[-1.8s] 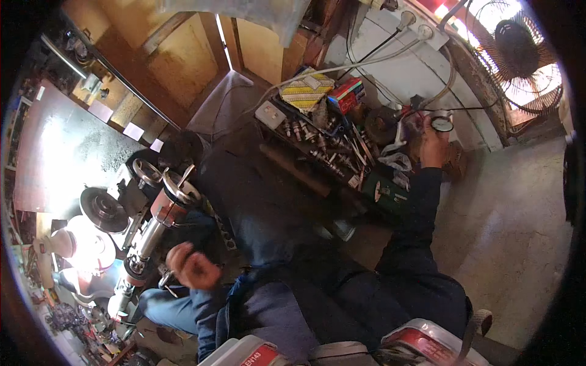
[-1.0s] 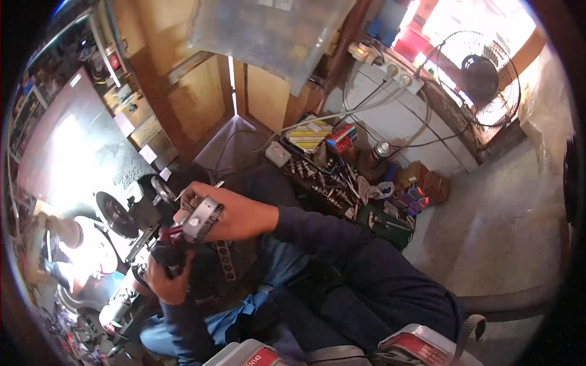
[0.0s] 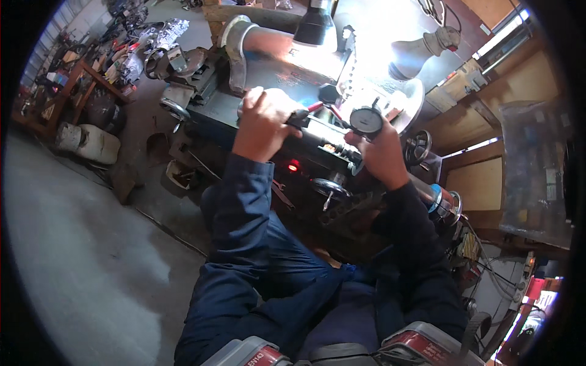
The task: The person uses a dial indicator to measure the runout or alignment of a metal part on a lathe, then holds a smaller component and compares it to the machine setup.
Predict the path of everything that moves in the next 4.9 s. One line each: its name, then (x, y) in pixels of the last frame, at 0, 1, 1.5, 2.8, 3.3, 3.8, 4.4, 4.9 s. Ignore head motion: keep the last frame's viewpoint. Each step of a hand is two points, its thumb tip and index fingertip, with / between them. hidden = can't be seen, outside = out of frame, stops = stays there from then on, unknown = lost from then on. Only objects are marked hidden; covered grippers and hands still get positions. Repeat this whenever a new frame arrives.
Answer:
dial indicator on red-armed magnetic stand: (364, 122) (338, 107) (333, 106) (348, 108) (343, 107) (346, 107) (348, 102) (351, 105)
left hand: (299, 129)/(298, 107) (281, 118)/(298, 107) (267, 115)/(273, 92) (336, 82)/(325, 73) (330, 81)/(318, 73) (282, 127)/(290, 97) (316, 80)/(311, 68) (332, 78)/(323, 72)
right hand: (350, 136)/(358, 118) (332, 128)/(337, 121) (337, 120)/(346, 112) (348, 121)/(357, 102) (341, 118)/(353, 94) (348, 112)/(346, 100) (348, 109)/(347, 96) (351, 110)/(351, 98)

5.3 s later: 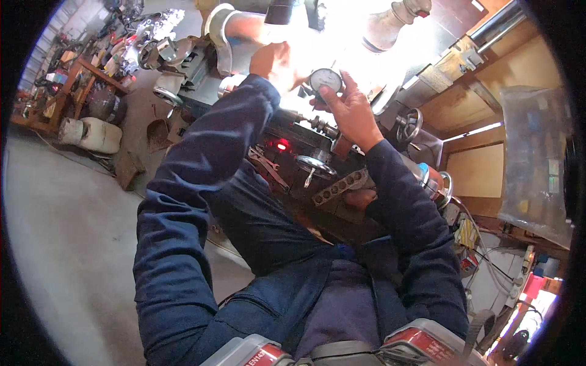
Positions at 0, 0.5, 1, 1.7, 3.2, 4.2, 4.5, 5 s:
dial indicator on red-armed magnetic stand: (325, 82) (317, 81) (311, 79) (308, 79) (308, 80) (324, 85) (328, 84) (323, 83)
left hand: (306, 59)/(297, 52) (294, 66)/(291, 57) (290, 65)/(280, 54) (288, 58)/(284, 53) (297, 64)/(291, 59) (211, 66)/(223, 76) (225, 61)/(237, 75) (228, 66)/(234, 78)
right hand: (323, 87)/(327, 74) (318, 89)/(330, 74) (314, 90)/(325, 73) (318, 87)/(327, 70) (315, 90)/(325, 71) (315, 114)/(321, 111) (321, 117)/(333, 108) (465, 201)/(462, 197)

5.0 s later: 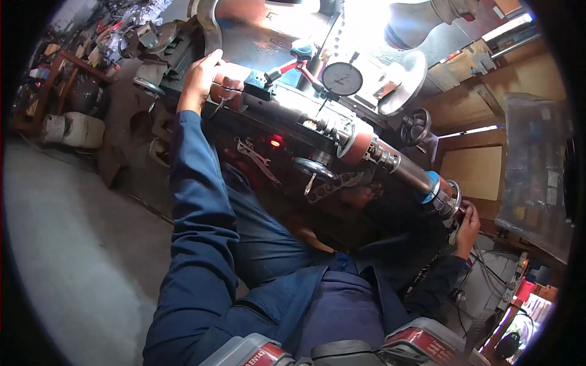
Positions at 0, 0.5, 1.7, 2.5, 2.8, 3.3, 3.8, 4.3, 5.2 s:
small steel camshaft: (327, 129) (326, 127) (325, 131) hidden hidden (317, 130) (317, 126) (310, 125) (315, 124)
left hand: (217, 52)/(224, 66) (216, 52)/(224, 65) (188, 43)/(220, 57) (198, 63)/(224, 60) (204, 62)/(227, 62) (185, 62)/(200, 60) (296, 117)/(295, 108) (298, 121)/(298, 113) (306, 110)/(300, 108)
right hand: (466, 207)/(463, 202) (460, 190)/(454, 187) (462, 202)/(465, 193) (215, 94)/(217, 94) (226, 88)/(237, 80) (167, 97)/(167, 80) (335, 135)/(346, 113) (328, 138)/(336, 125) (328, 139)/(336, 125)

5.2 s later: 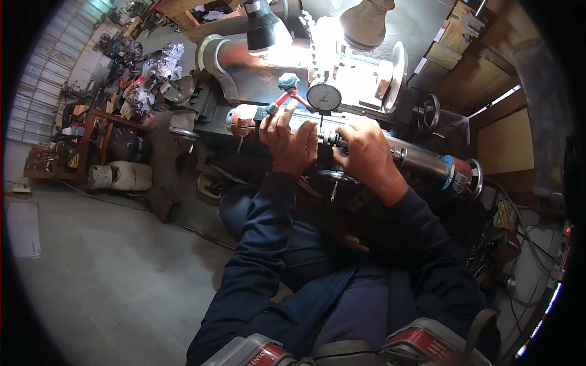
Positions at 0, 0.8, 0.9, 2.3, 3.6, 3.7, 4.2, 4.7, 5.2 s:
left hand: (315, 128)/(310, 127) (238, 105)/(247, 108) (233, 109)/(243, 97) (215, 106)/(220, 107) (228, 111)/(238, 112) (232, 110)/(245, 111) (314, 142)/(311, 131) (314, 140)/(312, 130) (268, 122)/(252, 110)
right hand: (340, 149)/(343, 135) (440, 151)/(453, 126) (490, 162)/(495, 151) (486, 166)/(481, 167) (354, 153)/(363, 124) (340, 151)/(346, 124) (342, 152)/(344, 132) stops

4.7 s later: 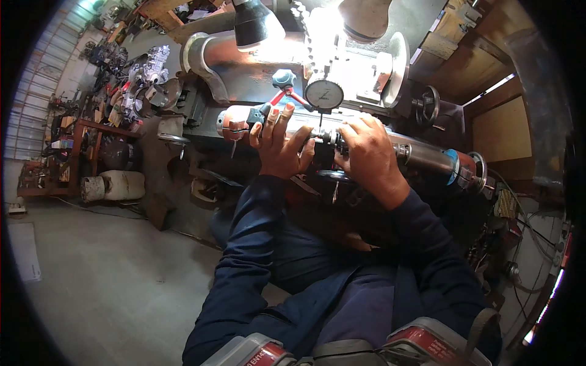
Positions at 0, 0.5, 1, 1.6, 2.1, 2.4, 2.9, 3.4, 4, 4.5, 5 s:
left hand: (312, 139)/(309, 129) (262, 124)/(243, 111) (217, 110)/(234, 110) (222, 109)/(225, 107) (200, 109)/(206, 107) (200, 110)/(205, 109) (202, 109)/(207, 107) (203, 97)/(222, 105) (228, 102)/(237, 111) (222, 110)/(236, 113) (310, 141)/(307, 126)
right hand: (342, 152)/(342, 129) (343, 151)/(343, 130) (388, 166)/(396, 123) (493, 182)/(493, 176) (489, 162)/(485, 161) (473, 174)/(475, 162) (482, 191)/(481, 186) (488, 158)/(482, 157) (483, 172)/(479, 171) (357, 154)/(365, 122) (343, 149)/(345, 131)

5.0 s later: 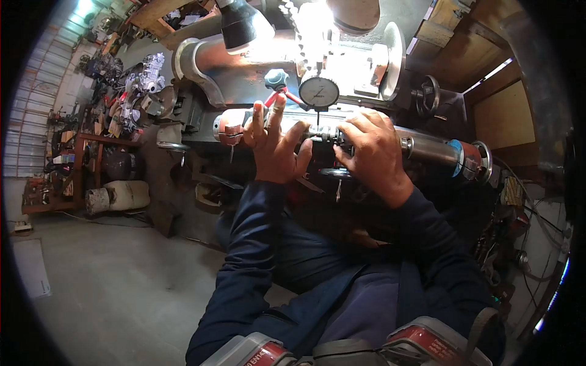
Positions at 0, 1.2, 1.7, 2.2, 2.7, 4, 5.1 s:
left hand: (309, 140)/(305, 126) (211, 116)/(230, 112) (207, 127)/(202, 107) (218, 108)/(221, 106) (201, 115)/(207, 111) (207, 104)/(221, 109) (223, 105)/(232, 112)
right hand: (343, 146)/(344, 128) (343, 147)/(346, 129) (441, 152)/(462, 120) (491, 170)/(491, 161) (479, 181)/(479, 174) (481, 171)/(480, 167) (482, 150)/(478, 146)

